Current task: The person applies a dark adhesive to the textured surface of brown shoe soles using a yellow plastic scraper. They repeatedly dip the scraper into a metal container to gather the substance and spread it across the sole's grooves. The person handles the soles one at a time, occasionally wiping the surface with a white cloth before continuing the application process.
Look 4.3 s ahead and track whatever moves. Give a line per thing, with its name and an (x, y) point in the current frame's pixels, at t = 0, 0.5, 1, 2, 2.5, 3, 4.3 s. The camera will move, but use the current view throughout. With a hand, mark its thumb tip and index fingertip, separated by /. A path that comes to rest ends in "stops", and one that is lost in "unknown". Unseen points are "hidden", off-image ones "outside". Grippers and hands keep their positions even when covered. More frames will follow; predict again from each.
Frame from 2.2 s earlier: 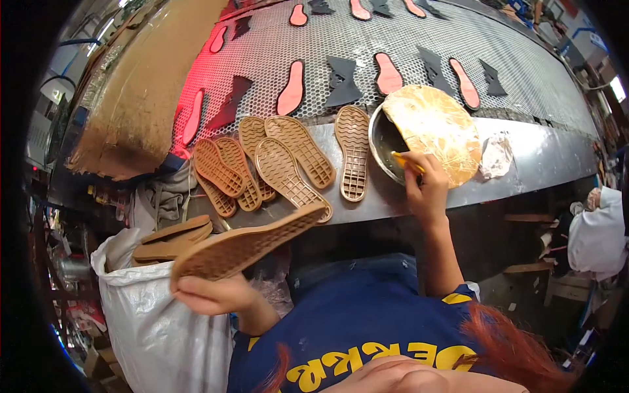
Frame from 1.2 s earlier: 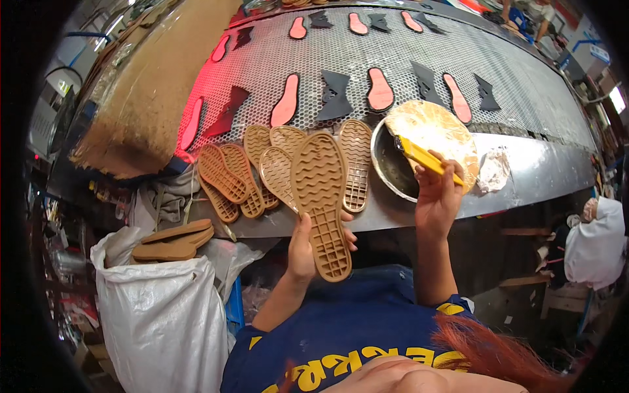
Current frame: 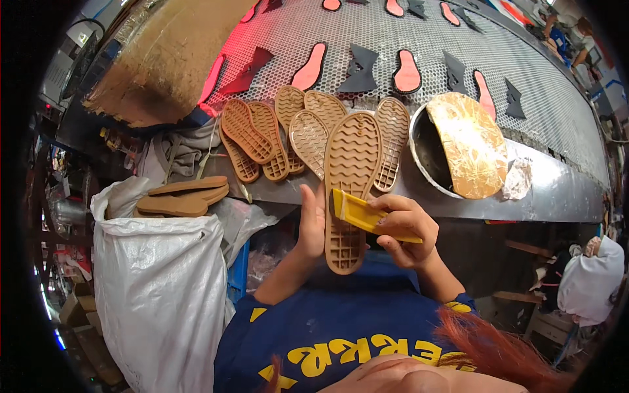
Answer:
yellow plastic glue scraper: (369, 216) (364, 247) (371, 240) (444, 157) (436, 158) (407, 179) (320, 233)
brown textured shoe sole: (350, 190) (341, 188) (346, 194) (312, 162) (304, 198) (319, 201) (344, 205)
left hand: (294, 184)/(349, 172) (291, 171)/(350, 165) (299, 169)/(354, 168) (329, 190)/(328, 154) (331, 229)/(280, 160) (355, 240)/(303, 169) (341, 211)/(333, 171)
right hand: (372, 239)/(383, 218) (370, 268)/(376, 248) (394, 245)/(390, 235) (449, 159)/(452, 153) (449, 160)/(449, 154) (416, 201)/(423, 190) (323, 286)/(332, 261)

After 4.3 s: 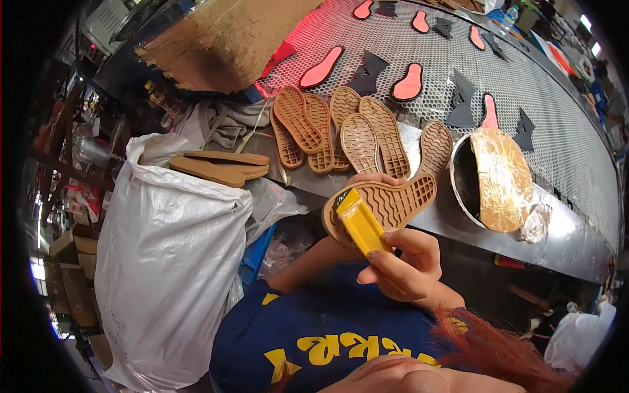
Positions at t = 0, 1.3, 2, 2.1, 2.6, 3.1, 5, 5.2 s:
yellow plastic glue scraper: (364, 226) (424, 186) (399, 203) (403, 203) (381, 234) (417, 203) (367, 262) (394, 220)
brown textured shoe sole: (385, 207) (336, 193) (352, 207) (346, 205) (359, 206) stops
left hand: (382, 212)/(381, 174) (321, 152)/(370, 152) (344, 166)/(389, 171) (342, 163)/(384, 172) (347, 167)/(385, 170) (344, 171)/(389, 181) (350, 164)/(390, 167) (348, 170)/(388, 174)
right hand: (353, 278)/(370, 254) (423, 212)/(435, 203) (391, 208)/(398, 196) (395, 206)/(402, 194) (384, 226)/(380, 220) (405, 196)/(407, 185) (371, 243)/(362, 238) (378, 226)/(374, 219)

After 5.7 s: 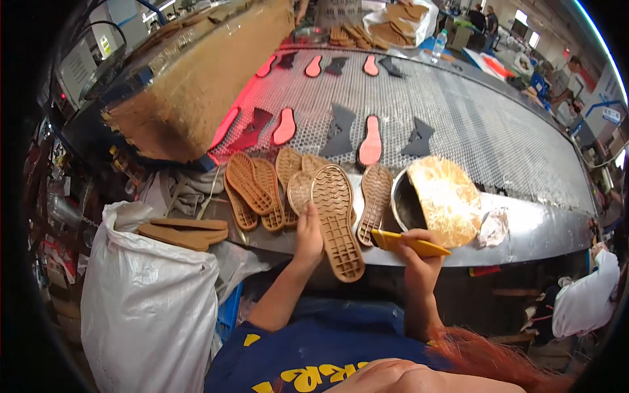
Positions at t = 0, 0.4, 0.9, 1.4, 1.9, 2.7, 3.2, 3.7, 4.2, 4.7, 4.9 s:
yellow plastic glue scraper: (405, 244) (449, 231) (451, 228) (451, 231) (449, 232) (421, 216) (439, 200) (400, 216) (397, 214) (371, 247) (356, 266)
brown textured shoe sole: (337, 221) (342, 197) stops
brown textured shoe sole: (189, 224) (189, 224) (189, 224) (179, 220) (184, 195) (262, 187) (334, 214) (358, 228) (366, 235) (354, 222) (344, 216)
left hand: (311, 201)/(325, 199) (243, 214)/(213, 194) (222, 222)/(217, 217) (218, 215)/(220, 217) (144, 181)/(141, 169) (250, 247)/(257, 220) (308, 242)/(329, 219) (325, 250)/(355, 237) (326, 260)/(358, 242) (309, 243)/(348, 230) (302, 232)/(340, 219)
right hand: (401, 245)/(408, 235) (444, 232)/(450, 225) (446, 226)/(451, 219) (447, 227)/(452, 221) (443, 228)/(446, 223) (419, 217)/(419, 208) (453, 202)/(451, 194) (392, 237)/(409, 218) (383, 229)/(399, 216) (362, 262)/(374, 248) (346, 283)/(359, 266)

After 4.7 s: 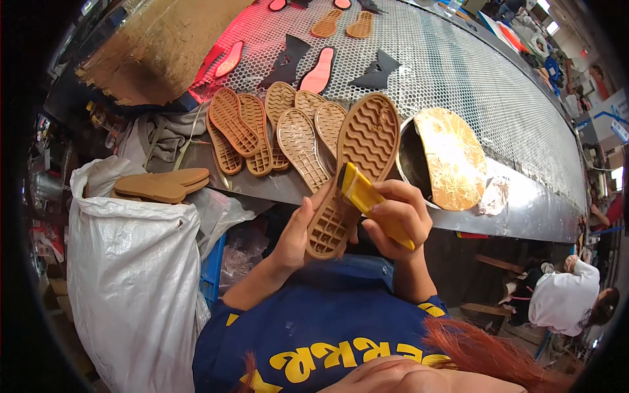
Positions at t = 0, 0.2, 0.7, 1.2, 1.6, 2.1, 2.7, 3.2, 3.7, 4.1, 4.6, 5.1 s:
yellow plastic glue scraper: (374, 203) (355, 225) (355, 239) (361, 229) (389, 200) (427, 166) (429, 163) (371, 182) (329, 209) (297, 247) (298, 262) (303, 267)
brown textured shoe sole: (356, 172) (344, 164) (339, 169) (351, 187) (357, 188) (274, 187) (255, 195) (282, 210) (286, 216) (287, 214) (288, 226) (294, 232)
left hand: (301, 194)/(345, 180) (292, 180)/(337, 166) (278, 173)/(338, 162) (284, 170)/(350, 178) (293, 167)/(351, 177) (304, 201)/(298, 155) (291, 201)/(255, 154) (323, 205)/(288, 163) (285, 183)/(270, 149) (328, 195)/(287, 158) (339, 221)/(310, 173) (297, 198)/(318, 187)
right hand: (362, 220)/(377, 205) (341, 245)/(359, 225) (350, 261)/(360, 242) (375, 235)/(375, 231) (405, 206)/(397, 207) (413, 172)/(413, 167) (440, 164)/(437, 157) (373, 207)/(378, 188) (327, 241)/(340, 209) (302, 287)/(312, 249) (316, 317)/(317, 270) (325, 320)/(329, 280)

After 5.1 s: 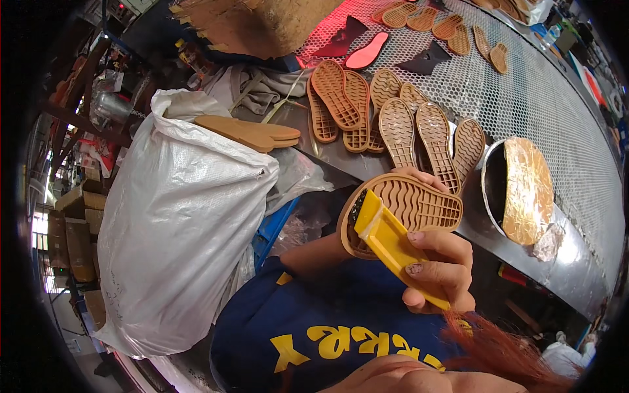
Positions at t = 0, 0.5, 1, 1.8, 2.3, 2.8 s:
yellow plastic glue scraper: (395, 246) (391, 248) (407, 238) (419, 198) (437, 165) (541, 205)
brown textured shoe sole: (401, 210) (398, 207) (391, 200) (382, 168) (398, 164) (394, 177)
left hand: (400, 181)/(422, 176) (388, 185)/(415, 170) (388, 184)/(420, 173) (362, 145)/(407, 158) (386, 143)/(423, 156) (374, 156)/(411, 160)
right hand: (395, 304)/(416, 264) (390, 296)/(412, 273) (410, 266)/(424, 256) (426, 192)/(426, 182) (443, 176)/(439, 168) (549, 220)/(551, 213)

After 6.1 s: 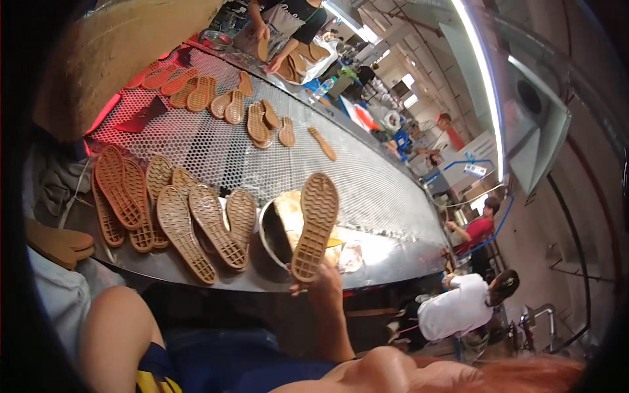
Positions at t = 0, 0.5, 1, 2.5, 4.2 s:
brown textured shoe sole: (216, 226) (216, 226) (216, 226) (381, 161) (343, 184)
brown textured shoe sole: (314, 226) (339, 164) (323, 170) stops
brown textured shoe sole: (184, 233) (184, 233) (184, 233) (204, 223) (349, 171)
right hand: (324, 263)/(304, 254) (341, 186)/(328, 183) (235, 263)/(247, 228) (367, 178)/(390, 174) (223, 265)/(245, 238)

